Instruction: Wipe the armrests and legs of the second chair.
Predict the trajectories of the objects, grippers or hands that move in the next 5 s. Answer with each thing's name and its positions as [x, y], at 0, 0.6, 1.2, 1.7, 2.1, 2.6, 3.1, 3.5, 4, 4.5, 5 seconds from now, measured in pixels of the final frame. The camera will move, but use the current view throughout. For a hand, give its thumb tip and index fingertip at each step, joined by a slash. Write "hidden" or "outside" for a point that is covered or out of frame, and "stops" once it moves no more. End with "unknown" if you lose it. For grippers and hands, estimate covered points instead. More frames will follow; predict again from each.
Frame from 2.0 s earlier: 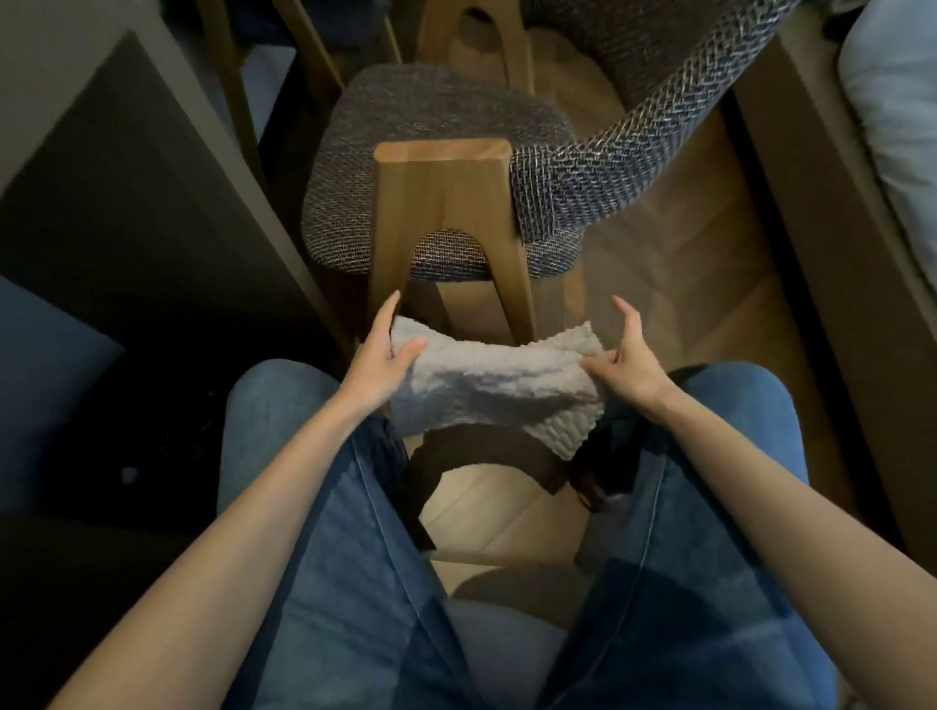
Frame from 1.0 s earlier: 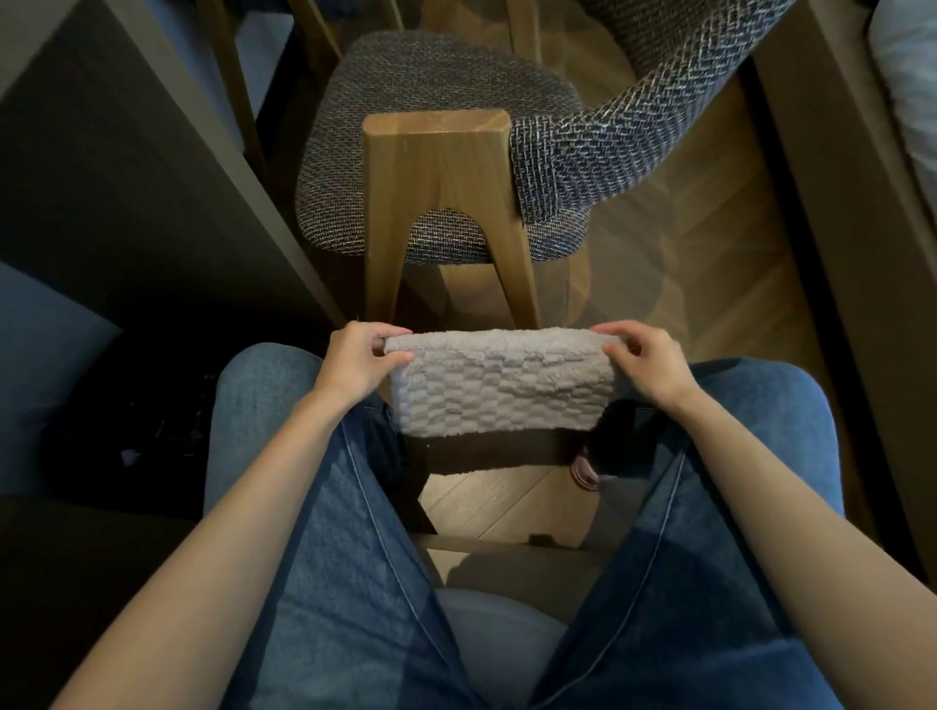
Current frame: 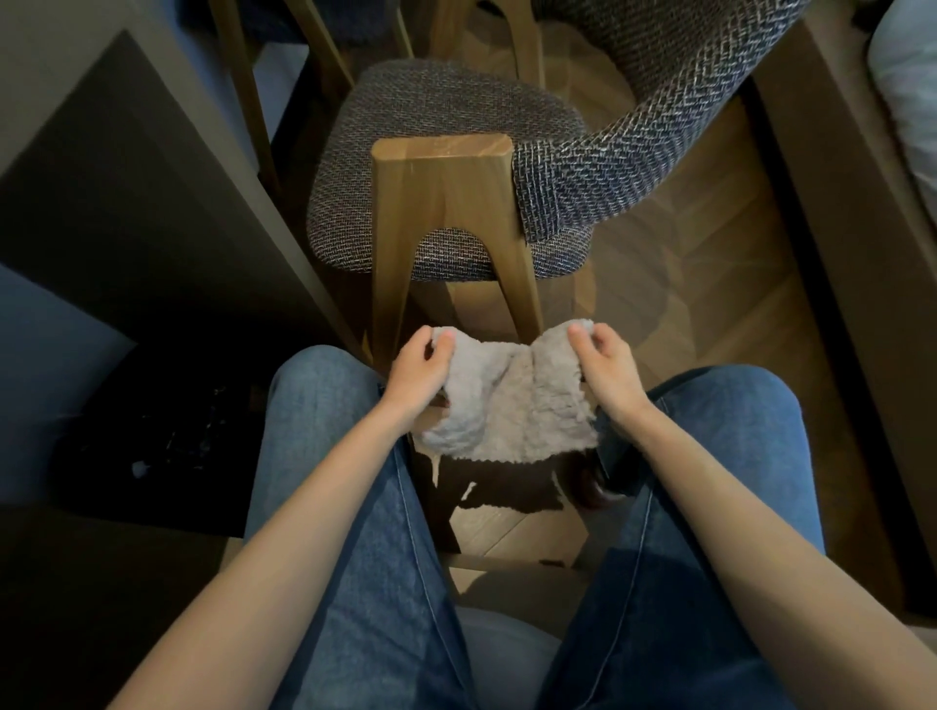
light grey cleaning cloth: [509, 395] [529, 382] [597, 194] [564, 265] [676, 140] [593, 168] [554, 185] [542, 238] [517, 276] [445, 217] [489, 252]
left hand: [450, 330]/[447, 355] [486, 324]/[531, 340] [536, 180]/[557, 127] [521, 178]/[557, 123] [519, 175]/[558, 123] [477, 182]/[507, 110] [450, 189]/[486, 125] [430, 189]/[451, 121] [404, 211]/[397, 137] [430, 248]/[394, 184] [484, 281]/[466, 238]
right hand: [573, 322]/[566, 338] [538, 351]/[544, 332] [597, 167]/[617, 161] [580, 262]/[592, 233] [691, 137]/[709, 121] [592, 197]/[613, 160] [540, 194]/[555, 163] [542, 231]/[549, 212] [520, 271]/[513, 243] [481, 225]/[462, 176] [513, 250]/[504, 223]

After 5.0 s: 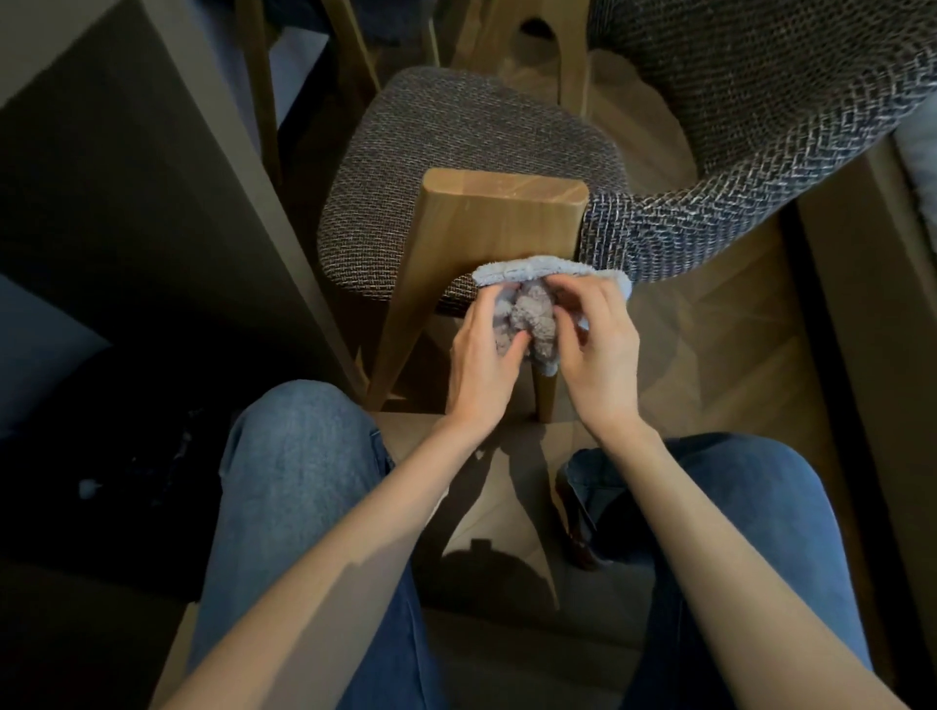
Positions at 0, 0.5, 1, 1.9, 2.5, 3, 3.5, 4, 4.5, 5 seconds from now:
light grey cleaning cloth: [536, 305] [544, 346] [552, 377] [555, 418] [545, 422] [543, 434] [546, 437] [514, 464] [558, 400] [565, 387]
left hand: [524, 335]/[510, 285] [534, 354]/[513, 324] [545, 384]/[530, 364] [546, 434]/[538, 403] [538, 412]/[536, 392] [531, 424]/[527, 415] [522, 422]/[525, 421] [545, 447]/[541, 450] [512, 383]/[507, 379] [541, 370]/[552, 376]
right hand: [565, 308]/[560, 276] [566, 340]/[579, 326] [579, 377]/[574, 366] [566, 425]/[561, 406] [555, 414]/[577, 414] [562, 431]/[559, 425] [559, 431]/[561, 425] [535, 463]/[528, 440] [593, 408]/[588, 399] [563, 380]/[556, 376]

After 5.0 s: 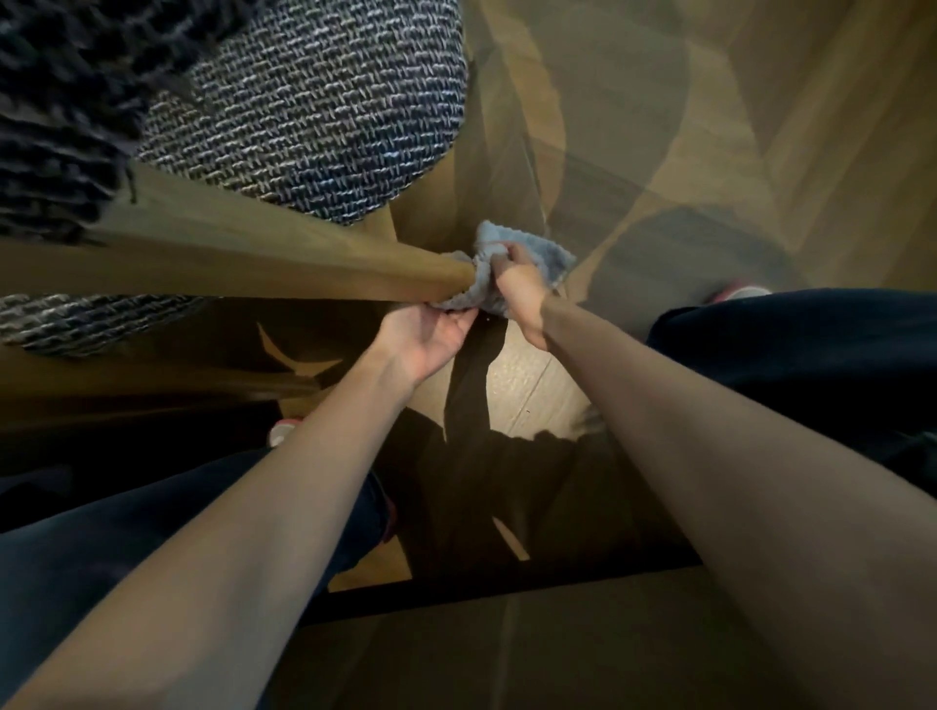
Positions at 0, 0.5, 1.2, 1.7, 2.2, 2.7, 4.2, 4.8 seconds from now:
light grey cleaning cloth: [501, 266] [416, 278] [121, 336] hidden hidden outside [102, 676] outside
left hand: [440, 272]/[470, 263] [367, 291]/[392, 260] outside/[10, 306] unknown
right hand: [495, 255]/[488, 248] [438, 254]/[431, 239] [157, 240]/[187, 204] unknown

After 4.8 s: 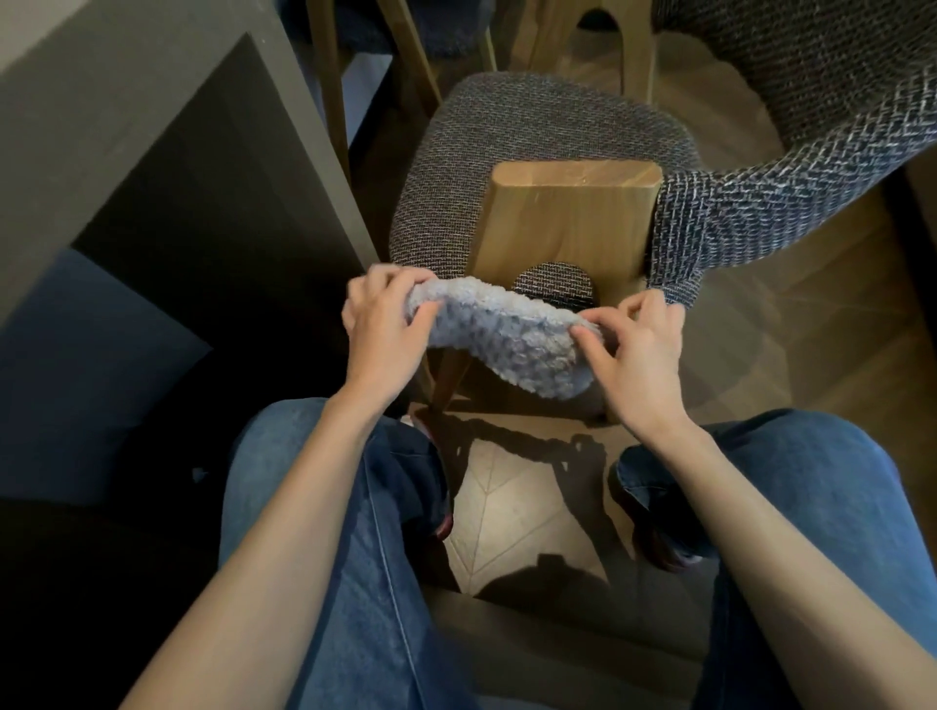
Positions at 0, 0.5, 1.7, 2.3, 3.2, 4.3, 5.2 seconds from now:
light grey cleaning cloth: [509, 334] [497, 278] [461, 348] [447, 376] [482, 295] [542, 193] [815, 127]
left hand: [435, 298]/[431, 278] [457, 230]/[436, 218] [453, 344]/[431, 322] [444, 378]/[434, 360] [476, 278]/[457, 257] [521, 193]/[525, 155] [806, 152]/[784, 151]
right hand: [578, 323]/[580, 314] [548, 281]/[568, 280] [478, 350]/[487, 341] [459, 382]/[466, 367] [515, 282]/[516, 275] [555, 202]/[545, 157] [920, 98]/[892, 97]

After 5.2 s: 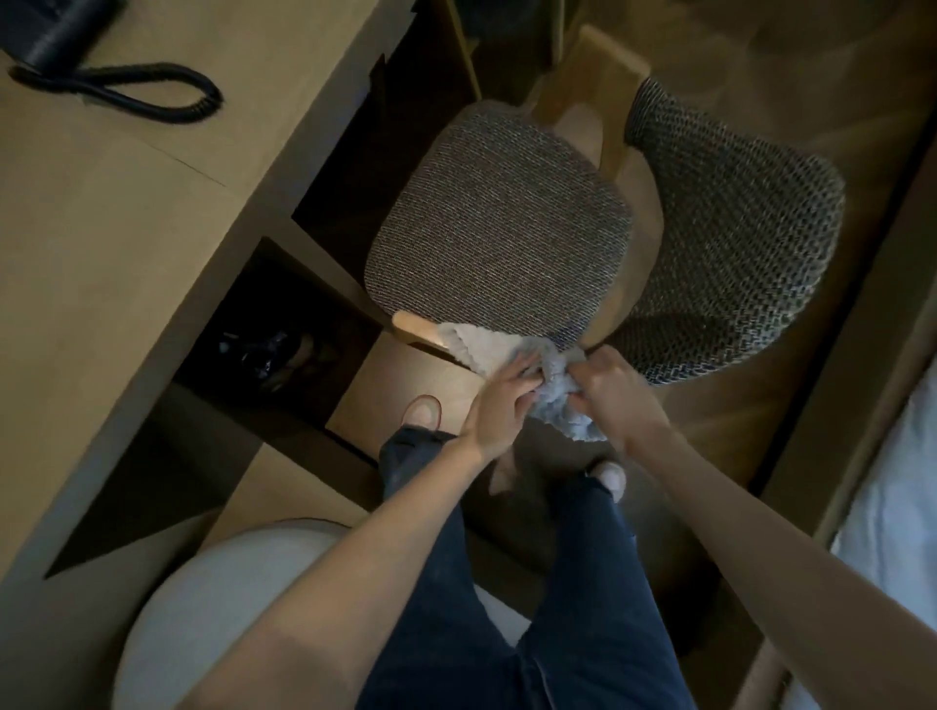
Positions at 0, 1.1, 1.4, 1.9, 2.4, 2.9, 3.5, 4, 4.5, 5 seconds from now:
light grey cleaning cloth: [539, 375] [818, 243] [824, 188] [758, 138] [645, 59] [627, 54] [783, 119] outside [915, 273] [870, 208]
woven chair with wooden armrests: [534, 242] [534, 242] [534, 242] [534, 242] [534, 242] [534, 242] [534, 242] [534, 242] [529, 242] [521, 227]
left hand: [524, 388]/[534, 371] [850, 237]/[799, 209] [856, 172]/[796, 157] [766, 121]/[706, 138] [645, 66]/[601, 71] [630, 59]/[585, 63] [785, 124]/[723, 116] [913, 259]/[874, 223] [788, 306]/[691, 334] [796, 245]/[693, 282]
right hand: [574, 390]/[578, 376] [854, 200]/[832, 184] [843, 148]/[813, 135] [760, 92]/[734, 95] [635, 15]/[617, 12] [620, 24]/[599, 20] [774, 78]/[726, 83] outside [841, 277]/[791, 239] [795, 212]/[764, 179]

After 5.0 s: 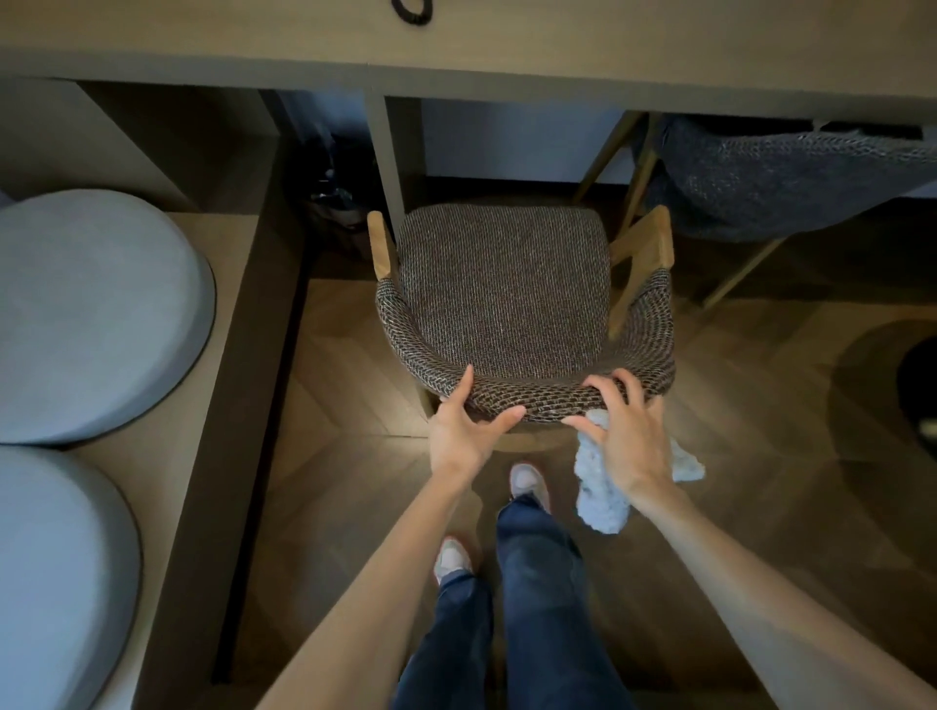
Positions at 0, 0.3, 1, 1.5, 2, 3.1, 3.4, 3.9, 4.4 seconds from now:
light grey cleaning cloth: [608, 476] [642, 470] [632, 453] [718, 446] [691, 488] [599, 428] [629, 370] [601, 246] [637, 212]
woven chair with wooden armrests: [509, 300] [521, 304] [522, 295] [542, 291] [568, 309] [542, 276] [541, 239] [542, 162] [580, 118]
left hand: [522, 408]/[464, 362] [547, 403]/[499, 361] [541, 394]/[503, 356] [570, 371]/[532, 346] [534, 385]/[493, 365] [464, 347]/[434, 339] [500, 294]/[476, 293] [492, 168]/[471, 182] [550, 164]/[523, 168]
right hand: [566, 414]/[584, 383] [594, 407]/[616, 387] [594, 414]/[621, 390] [648, 395]/[649, 347] [658, 448]/[646, 417] [577, 414]/[560, 366] [606, 325]/[584, 291] [574, 204]/[570, 171] [620, 151]/[617, 139]

